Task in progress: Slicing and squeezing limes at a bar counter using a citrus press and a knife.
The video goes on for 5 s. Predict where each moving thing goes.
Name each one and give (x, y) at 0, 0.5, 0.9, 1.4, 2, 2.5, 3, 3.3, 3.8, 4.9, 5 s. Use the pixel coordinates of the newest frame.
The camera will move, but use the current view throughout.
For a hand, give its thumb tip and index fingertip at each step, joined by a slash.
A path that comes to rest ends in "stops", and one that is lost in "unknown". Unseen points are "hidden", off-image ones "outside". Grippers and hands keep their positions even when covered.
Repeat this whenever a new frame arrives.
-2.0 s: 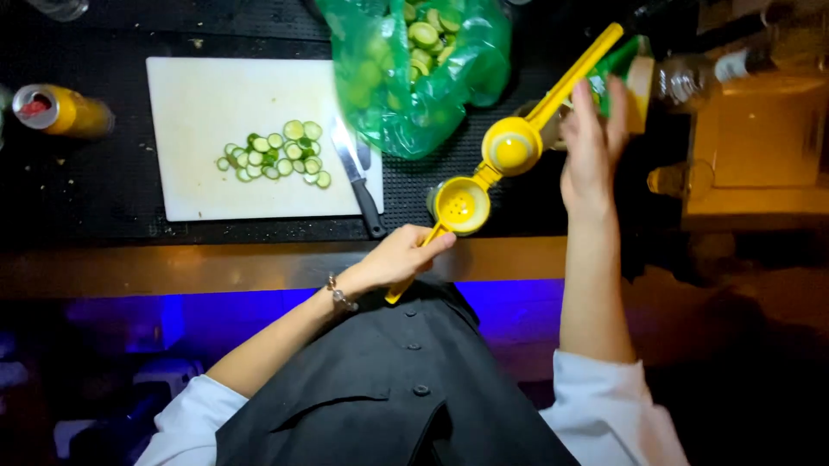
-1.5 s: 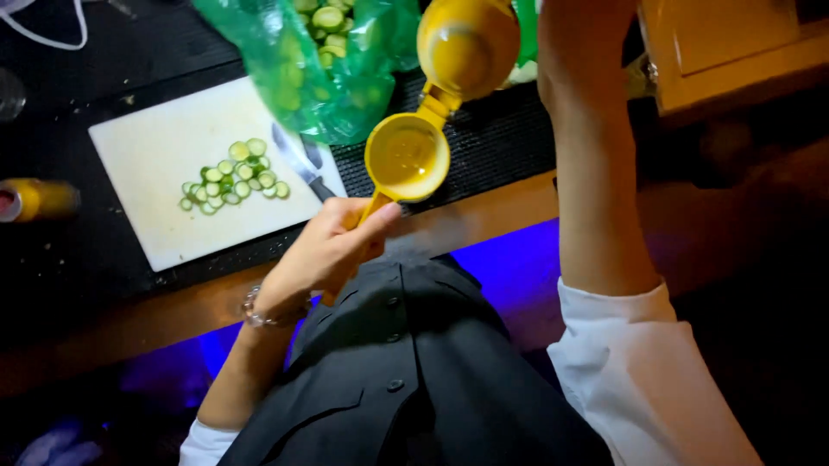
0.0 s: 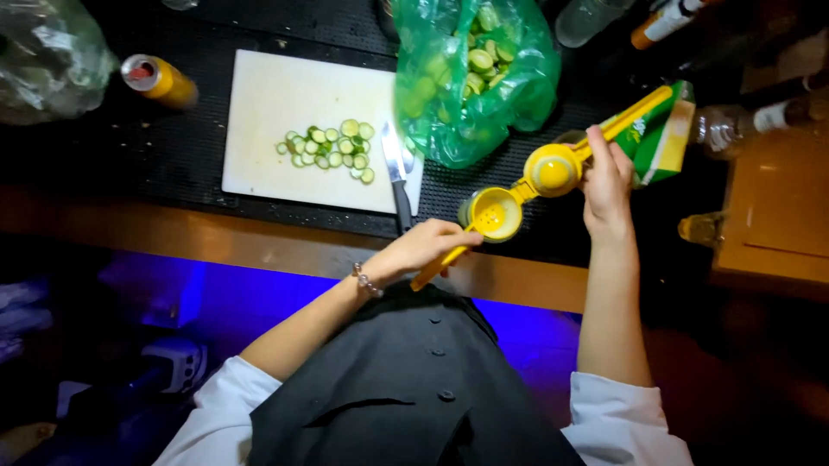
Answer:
yellow citrus press: (523, 192) (502, 179) stops
black-handled knife: (398, 183) (398, 183) (398, 183) (391, 174) (385, 188) (278, 200) (300, 203) (280, 207) (292, 227) (282, 206) (281, 206)
pile of lime end slices: (329, 148) (329, 148) (329, 148) (329, 148) (329, 148) (293, 153) (301, 144) stops
green lime: hidden hidden hidden hidden hidden outside (228, 177) (229, 176) (235, 176) (220, 174) (221, 171)
green lime: hidden hidden hidden hidden hidden (22, 185) (205, 196) (203, 194) (214, 197) (196, 193) (196, 191)
left hand: (478, 240)/(465, 257) (381, 245)/(369, 237) (22, 133)/(32, 131) (12, 80)/outside outside outside (233, 191)/(230, 168) (234, 191)/(225, 167) (238, 191)/(230, 173) (228, 187)/(216, 164) (227, 183)/(216, 164)
right hand: (599, 132)/(582, 140) (560, 198)/(559, 196) (351, 311)/(344, 285) (356, 220)/(375, 194) (356, 210)/(372, 209) (268, 217)/(284, 219) (293, 223)/(305, 224) (274, 228)/(286, 226) (282, 238)/(301, 245) (275, 222)/(292, 230) (274, 225)/(292, 233)

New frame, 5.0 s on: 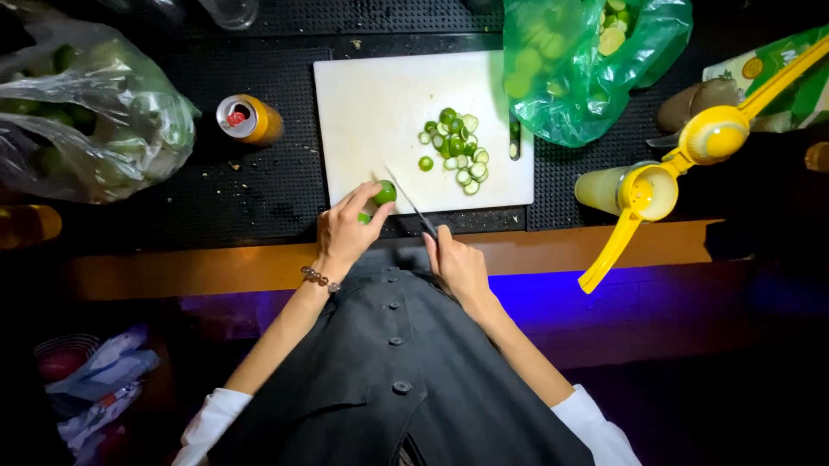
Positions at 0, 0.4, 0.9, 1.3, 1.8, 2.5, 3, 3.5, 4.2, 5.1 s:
black-handled knife: (421, 216) (422, 232) (409, 234) (415, 220) (422, 224) (406, 223) (404, 223) (413, 226) (400, 214) (439, 218)
lime half: hidden hidden hidden hidden hidden hidden hidden (364, 192) (345, 170) (345, 149)
lime half: hidden hidden hidden hidden hidden hidden hidden (383, 189) (383, 189) (363, 189)
left hand: (390, 204)/(379, 187) (385, 209)/(373, 192) (381, 212)/(369, 197) (390, 211)/(376, 195) (387, 211)/(374, 194) (382, 214)/(369, 198) (381, 212)/(369, 195) (373, 200)/(361, 185) (346, 187)/(338, 161) (381, 189)/(370, 176)
right hand: (427, 238)/(442, 243) (421, 246)/(439, 250) (417, 250)/(432, 247) (423, 243)/(439, 243) (430, 250)/(445, 249) (416, 245)/(433, 246) (415, 246)/(432, 244) (426, 251)/(443, 251) (405, 227)/(422, 231) (442, 236)/(457, 244)

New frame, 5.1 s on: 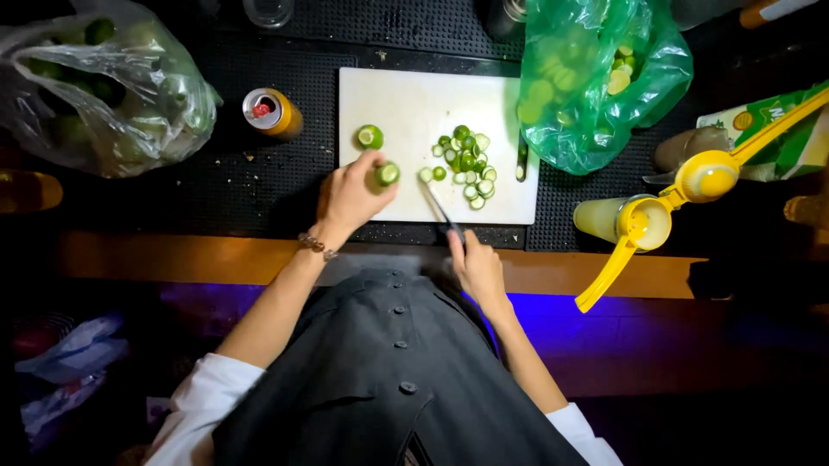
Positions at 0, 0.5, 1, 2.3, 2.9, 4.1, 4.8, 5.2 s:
black-handled knife: (448, 220) (425, 219) (438, 235) (419, 210) (430, 225) (411, 216) (422, 223) (429, 215)
green lime: hidden hidden hidden (385, 185) (383, 185) (380, 192) (381, 197) (406, 189)
lime half: (370, 137) (370, 137) (388, 120) (418, 98) stops
lime half: (387, 173) (380, 172) (389, 148) (425, 126) stops
left hand: (398, 181)/(390, 167) (382, 188)/(374, 162) (393, 163)/(385, 136) (392, 193)/(386, 176) (389, 193)/(382, 178) (386, 202)/(378, 192) (386, 209)/(375, 192) (406, 202)/(403, 188)
right hand: (449, 238)/(461, 248) (429, 233)/(443, 241) (438, 250)/(454, 260) (421, 225)/(434, 233) (437, 245)/(452, 250) (414, 230)/(428, 234) (428, 237)/(443, 242) (428, 228)/(440, 238)

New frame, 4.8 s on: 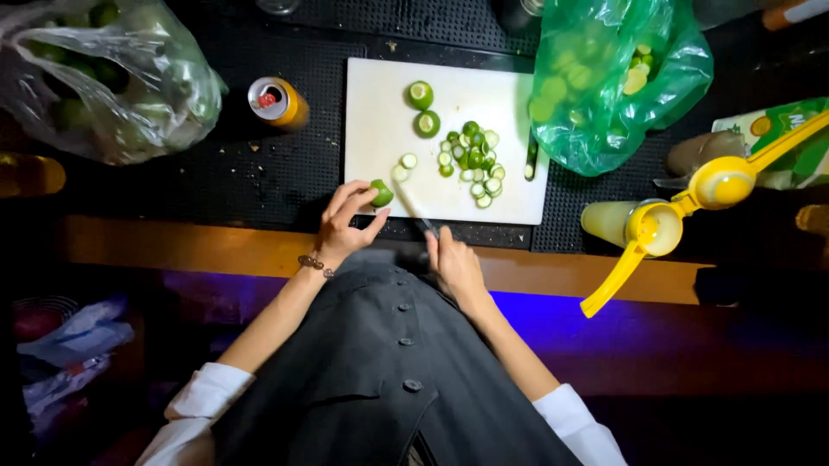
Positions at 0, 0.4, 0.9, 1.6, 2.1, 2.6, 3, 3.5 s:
black-handled knife: (421, 220) (428, 212) (424, 208) (430, 212) (414, 208) (434, 231) (438, 229) (433, 233)
green lime: (380, 194) (405, 187) (408, 181) hidden hidden hidden hidden hidden
lime half: hidden hidden hidden (398, 176) (376, 157) (376, 133) stops
lime half: hidden hidden hidden (428, 173) (428, 173) (431, 174) (388, 184) (393, 180)
left hand: (384, 207)/(373, 189) (405, 200)/(401, 185) (401, 198)/(401, 188) (402, 188)/(395, 166) (372, 174)/(373, 146) (437, 184)/(420, 149) (393, 196)/(380, 175) (380, 193)/(375, 173)
right hand: (427, 234)/(442, 240) (427, 226)/(438, 236) (428, 230)/(444, 238) (429, 224)/(437, 237) (415, 215)/(430, 222) (435, 244)/(451, 251) (443, 249)/(456, 260) (440, 251)/(455, 259)

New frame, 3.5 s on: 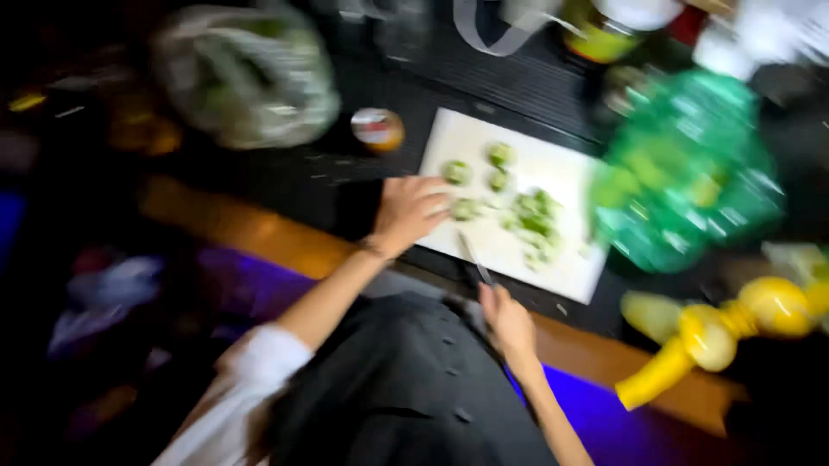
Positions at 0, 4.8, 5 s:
black-handled knife: (479, 268) (486, 283) (502, 287)
right hand: (483, 287)/(494, 298) (550, 357)/(579, 350) (552, 340)/(577, 330)

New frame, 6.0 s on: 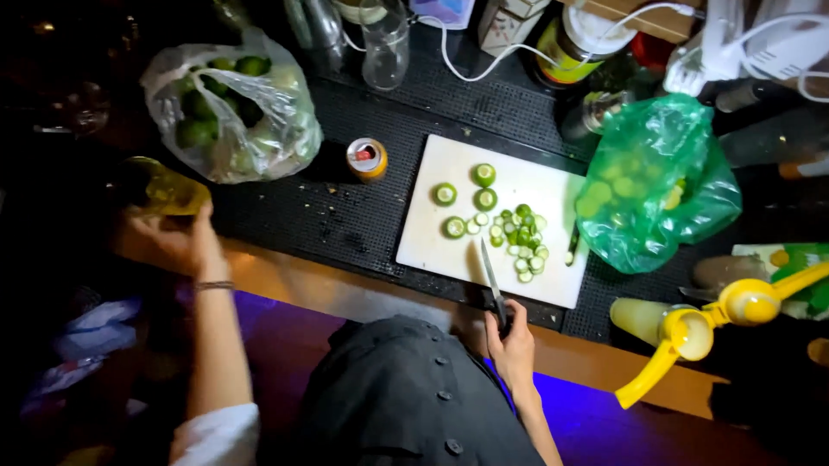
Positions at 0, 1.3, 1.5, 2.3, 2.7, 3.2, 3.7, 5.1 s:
black-handled knife: (496, 293) (493, 287) (490, 283) (479, 282) (480, 271) (475, 277) (474, 284) (473, 286)
pair of whole limes: hidden hidden hidden (191, 92) (417, 242) (430, 254) (440, 255) (442, 264)
left hand: (205, 202)/(164, 197) (267, 115)/(258, 84) (284, 118)/(280, 80) (232, 114)/(196, 80) (411, 219)/(436, 219) (438, 261)/(437, 237) (452, 264)/(451, 243) (454, 270)/(446, 245)
right hand: (488, 315)/(506, 304) (486, 308)/(503, 298) (485, 307)/(502, 294) (478, 304)/(490, 290) (478, 283)/(489, 290) (476, 294)/(484, 296) (472, 299)/(479, 300) (471, 301)/(477, 303)

